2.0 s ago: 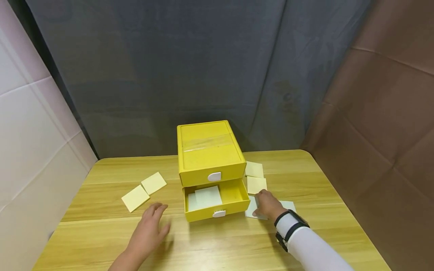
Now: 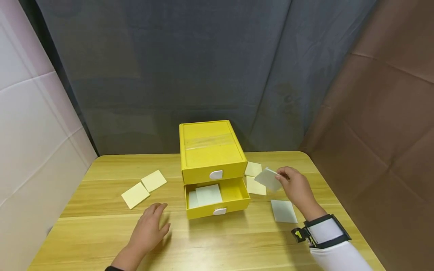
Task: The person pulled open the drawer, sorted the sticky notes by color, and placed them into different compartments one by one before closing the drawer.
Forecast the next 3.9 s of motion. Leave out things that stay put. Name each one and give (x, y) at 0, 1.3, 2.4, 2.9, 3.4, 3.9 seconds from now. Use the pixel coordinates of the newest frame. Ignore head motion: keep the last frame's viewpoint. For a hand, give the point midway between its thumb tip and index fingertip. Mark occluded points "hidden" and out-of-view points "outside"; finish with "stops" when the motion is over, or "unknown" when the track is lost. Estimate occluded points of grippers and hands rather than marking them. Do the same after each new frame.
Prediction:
pale green sticky note pad: (269, 179) (231, 193) (227, 195) stops
right hand: (281, 176) (239, 189) (236, 191) (237, 191) (244, 187) (265, 185)

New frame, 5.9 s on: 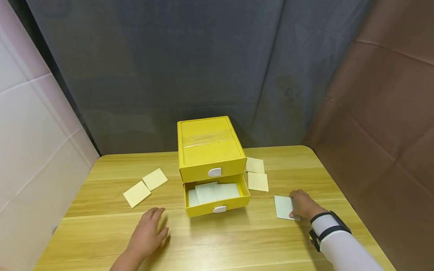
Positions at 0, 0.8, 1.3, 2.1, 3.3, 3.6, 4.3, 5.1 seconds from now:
pale green sticky note pad: (286, 208) (287, 206) (288, 206) (273, 182) (230, 188) (227, 191) stops
right hand: (295, 206) (296, 203) (298, 203) (287, 181) (243, 186) (239, 189) (235, 192) (234, 185)

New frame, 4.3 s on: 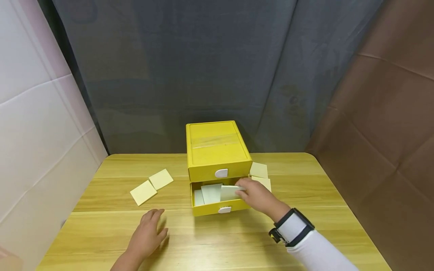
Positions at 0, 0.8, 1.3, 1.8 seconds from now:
left hand: (171, 220) (170, 220) (172, 215) (173, 191)

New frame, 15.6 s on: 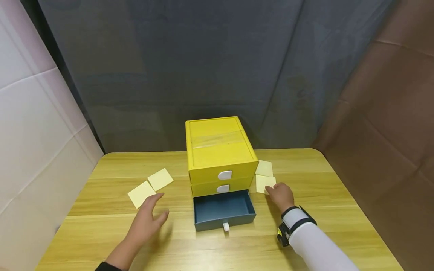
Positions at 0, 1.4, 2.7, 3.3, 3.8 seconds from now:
yellow sticky note pad: (265, 184) (262, 187) (256, 194) (233, 205) (230, 208)
right hand: (276, 191) (273, 193) (270, 197) (246, 205) (241, 207)

